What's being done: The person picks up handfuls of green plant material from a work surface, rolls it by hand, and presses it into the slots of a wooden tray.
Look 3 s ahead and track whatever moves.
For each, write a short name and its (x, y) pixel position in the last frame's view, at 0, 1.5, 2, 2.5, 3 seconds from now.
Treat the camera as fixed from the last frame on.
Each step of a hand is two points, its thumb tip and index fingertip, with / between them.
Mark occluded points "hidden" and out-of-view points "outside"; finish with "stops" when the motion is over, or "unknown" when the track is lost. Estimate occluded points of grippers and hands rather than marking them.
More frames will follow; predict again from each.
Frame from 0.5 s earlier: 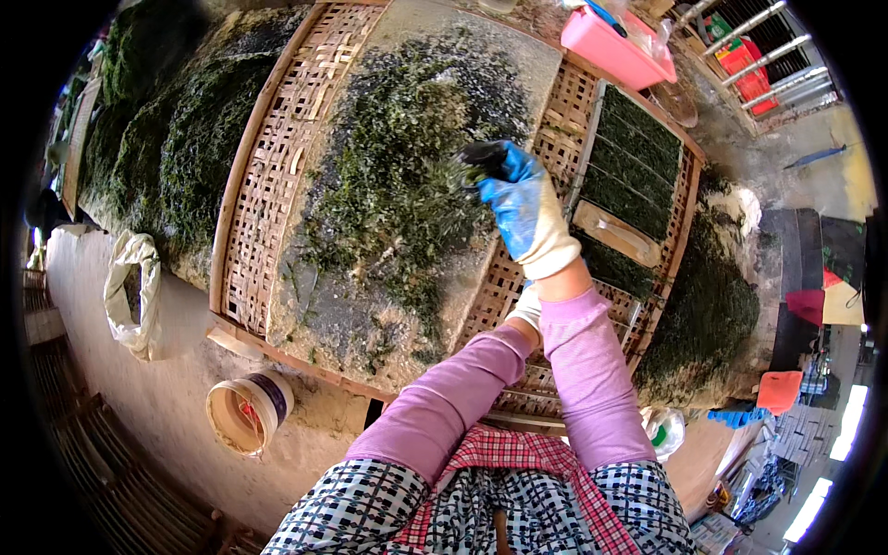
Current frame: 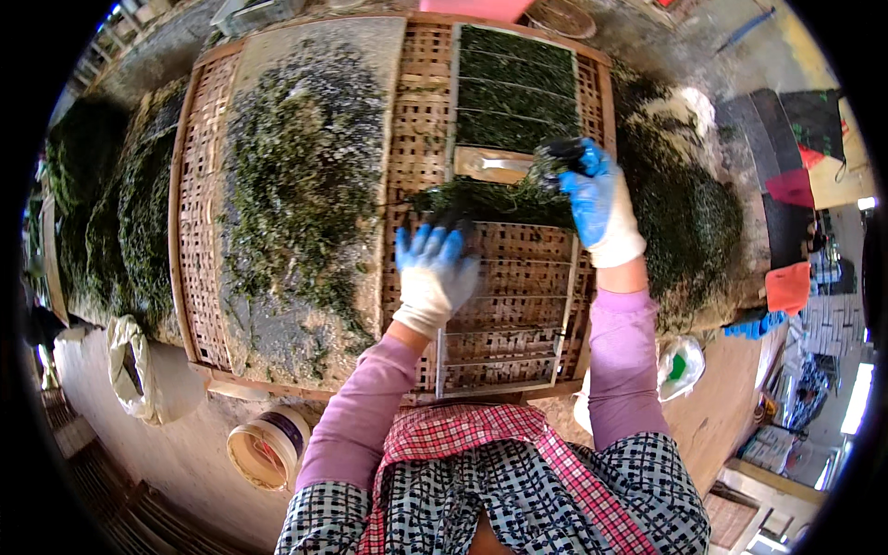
handful of green plant material: (549, 165) (526, 203) (500, 201) (443, 198) (425, 206)
left hand: (470, 256)/(463, 224) (546, 251)/(531, 218) (543, 237)/(531, 222) (503, 248)/(482, 208) (501, 242)/(486, 228)
right hand: (558, 175)/(552, 145) (582, 225)/(590, 195) (494, 210)/(474, 195) (481, 206)/(469, 182) (437, 207)/(427, 200)

